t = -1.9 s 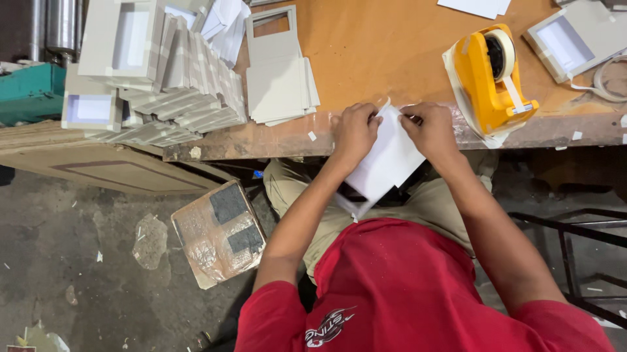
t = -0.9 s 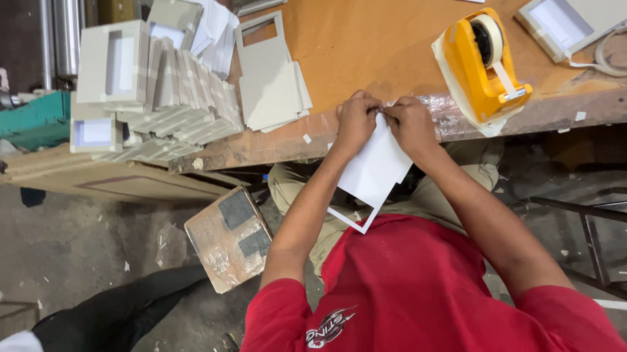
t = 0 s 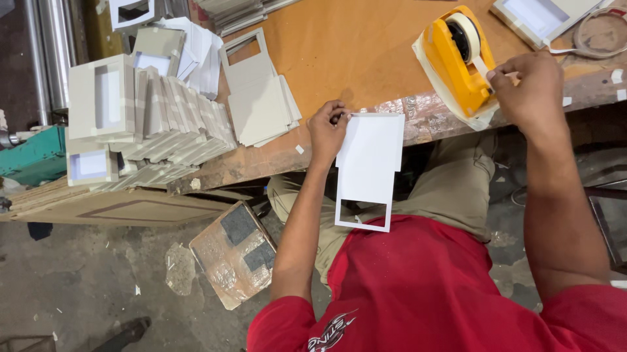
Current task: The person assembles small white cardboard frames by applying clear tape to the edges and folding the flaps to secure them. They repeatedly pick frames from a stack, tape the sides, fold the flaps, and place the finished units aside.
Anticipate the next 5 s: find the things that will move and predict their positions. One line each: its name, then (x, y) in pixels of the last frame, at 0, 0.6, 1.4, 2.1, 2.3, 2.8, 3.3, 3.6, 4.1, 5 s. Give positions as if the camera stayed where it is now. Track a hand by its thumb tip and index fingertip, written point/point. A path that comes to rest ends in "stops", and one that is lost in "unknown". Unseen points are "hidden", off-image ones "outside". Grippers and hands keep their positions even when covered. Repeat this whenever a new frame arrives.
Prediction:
white cardboard box blank with window: (368, 168) (371, 169) (371, 166) (375, 143) (374, 143) (374, 146) (373, 148) (371, 148) (368, 149) (393, 152)
short strip of tape: (488, 74) (503, 94) (470, 131) (418, 142) (416, 143) (416, 145) (415, 149) (413, 149) (412, 150) hidden
left hand: (348, 115)/(343, 105) (346, 116)/(341, 106) (374, 112)/(380, 101) (396, 144)/(392, 148) (398, 145)/(392, 150) (398, 147)/(391, 153) (394, 149)/(388, 156) (395, 149)/(388, 157) (399, 150)/(392, 159) (354, 108)/(351, 107)
right hand: (494, 76)/(501, 72) (506, 97)/(534, 91) (478, 133)/(488, 125) (430, 140)/(427, 119) (429, 143)/(427, 121) (428, 143)/(424, 126) (430, 146)/(424, 128) (427, 149)/(422, 129) (425, 149)/(420, 132) (378, 108)/(378, 100)

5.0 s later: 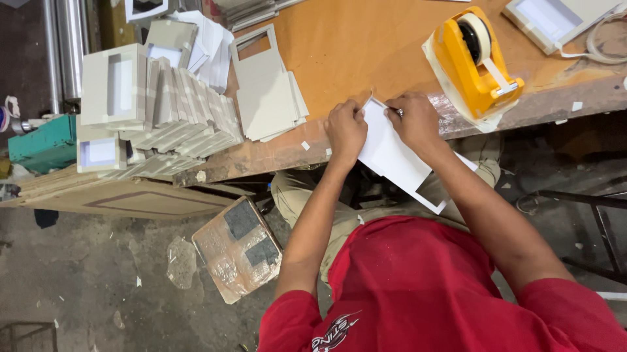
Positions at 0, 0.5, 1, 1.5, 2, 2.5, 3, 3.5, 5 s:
white cardboard box blank with window: (400, 156) (396, 161) (401, 158) (420, 152) (418, 152) (417, 153) (417, 154) (405, 164) (365, 133)
short strip of tape: hidden hidden hidden hidden hidden (498, 78) (516, 104) (518, 139) (394, 108)
left hand: (361, 112)/(359, 110) (368, 109)/(368, 104) (369, 109)/(370, 101) (371, 113)/(372, 107) (369, 121)/(370, 115) (364, 120)/(364, 115) (364, 121)/(364, 117) (349, 139)/(348, 134) (343, 128)/(338, 120)
right hand: (386, 112)/(387, 104) (385, 114)/(384, 107) (386, 113)/(384, 107) (385, 114)/(385, 110) (416, 109)/(421, 95) (508, 86)/(510, 81) (525, 110)/(550, 106) (513, 146)/(521, 148) (391, 125)/(394, 117)

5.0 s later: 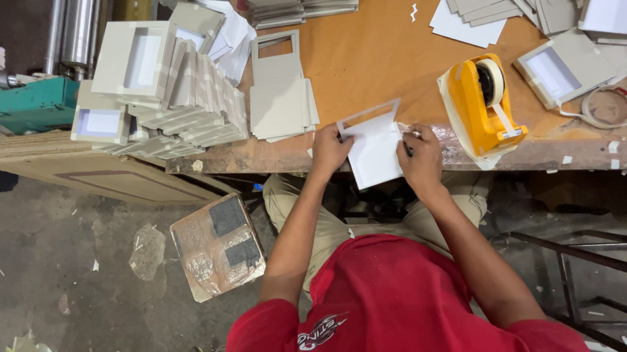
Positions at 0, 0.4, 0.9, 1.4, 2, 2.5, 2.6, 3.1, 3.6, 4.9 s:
white cardboard box blank with window: (373, 147) (372, 139) (376, 144) (372, 161) (369, 152) stops
short strip of tape: (406, 128) (400, 119) (400, 116) (426, 117) (396, 132) (396, 135) (397, 136) (396, 137) (401, 131) hidden
left hand: (353, 138)/(349, 130) (355, 136)/(349, 126) (356, 135)/(353, 128) (354, 143)/(358, 131) (354, 141)/(359, 130) (354, 142)/(359, 131) (354, 142)/(359, 132) (355, 143)/(360, 132) (359, 148)/(363, 135) (350, 144)/(350, 135)
right hand: (400, 143)/(404, 137) (400, 137)/(398, 127) (400, 136)/(398, 127) (427, 130)/(437, 105) (404, 135)/(405, 105) (404, 138)/(406, 109) (405, 137)/(405, 109) (405, 140)/(402, 112) (400, 139)/(402, 113) (388, 137)/(390, 129)

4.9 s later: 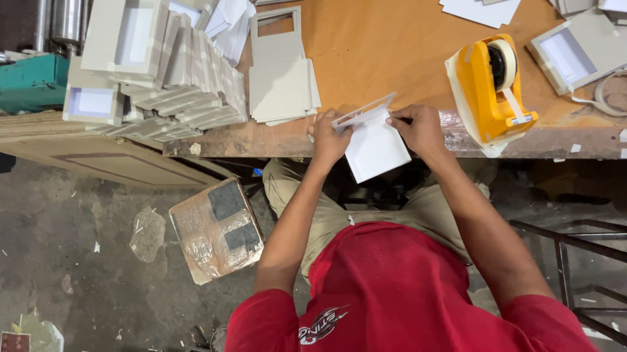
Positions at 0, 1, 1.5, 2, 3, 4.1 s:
right hand: (390, 122)/(393, 114) (391, 121)/(391, 112) (394, 122)/(389, 111) (394, 119)/(387, 105) (398, 114)/(406, 102) (528, 136)/(553, 129)

